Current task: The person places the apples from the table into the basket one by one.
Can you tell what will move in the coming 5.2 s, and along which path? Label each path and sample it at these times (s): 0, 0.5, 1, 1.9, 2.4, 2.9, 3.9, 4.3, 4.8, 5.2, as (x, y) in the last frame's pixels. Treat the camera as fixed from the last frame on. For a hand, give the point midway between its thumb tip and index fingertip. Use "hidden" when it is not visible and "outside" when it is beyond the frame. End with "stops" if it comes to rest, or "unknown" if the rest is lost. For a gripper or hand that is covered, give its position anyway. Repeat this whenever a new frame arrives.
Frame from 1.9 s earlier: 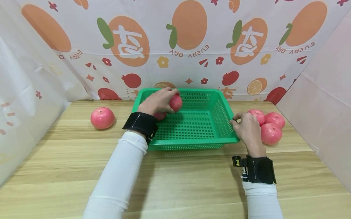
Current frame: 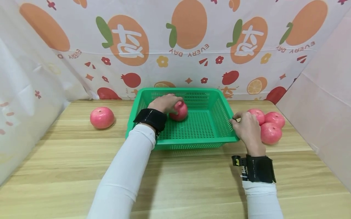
left hand: (172, 109) (171, 108) (170, 109) (164, 101) (154, 99) (150, 96) (133, 101) (128, 102) (126, 101) (123, 102)

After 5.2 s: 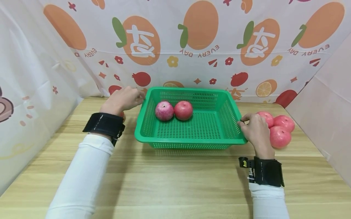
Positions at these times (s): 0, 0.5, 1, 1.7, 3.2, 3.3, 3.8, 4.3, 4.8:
red apple: (115, 114) (115, 114) (115, 114) (115, 114) (114, 115) (114, 115) (115, 113) (119, 105) (126, 95)
left hand: (134, 100) (126, 104) (121, 107) (113, 108) (112, 115) (112, 115) (112, 115) (114, 105) (121, 95)

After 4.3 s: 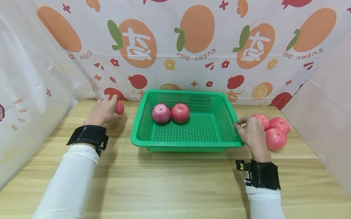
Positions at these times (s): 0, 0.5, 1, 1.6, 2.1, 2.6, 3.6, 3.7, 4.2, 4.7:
red apple: (115, 108) (122, 98) (127, 93) (137, 89) (147, 89) (156, 88) (170, 89) (171, 90) (176, 90) (181, 92)
left hand: (110, 108) (117, 97) (121, 93) (131, 89) (142, 88) (150, 89) (165, 91) (166, 91) (172, 92) (178, 95)

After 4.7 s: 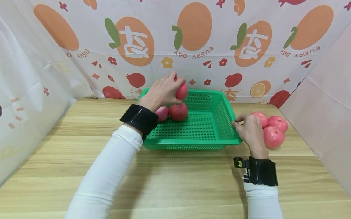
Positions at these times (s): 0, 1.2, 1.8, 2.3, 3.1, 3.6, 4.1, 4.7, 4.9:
red apple: (179, 90) (191, 92) (193, 94) (196, 98) (198, 102) (198, 105) (200, 107) (200, 110) (201, 112)
left hand: (175, 93) (187, 94) (189, 96) (191, 99) (193, 105) (194, 107) (195, 110) (195, 111) (192, 112)

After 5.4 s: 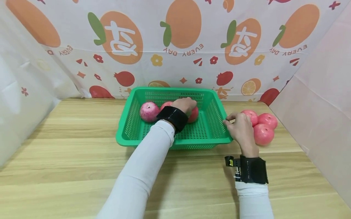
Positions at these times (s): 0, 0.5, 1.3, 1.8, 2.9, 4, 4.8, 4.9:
left hand: (180, 112) (181, 112) (172, 99) (145, 96) (119, 106) stops
right hand: (216, 120) (216, 121) (217, 121) (217, 121) (216, 121) (218, 119) (242, 116) (243, 117)

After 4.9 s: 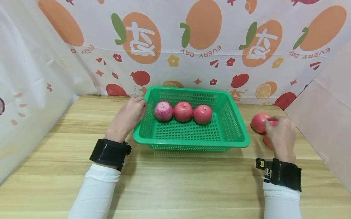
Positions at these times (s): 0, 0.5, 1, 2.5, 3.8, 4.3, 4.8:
red apple: (274, 138) (274, 138) (274, 138) (274, 139) (268, 139) (269, 132) (268, 129)
right hand: (259, 120) (262, 122) (261, 122) (259, 135) (255, 132) (258, 124) (256, 121)

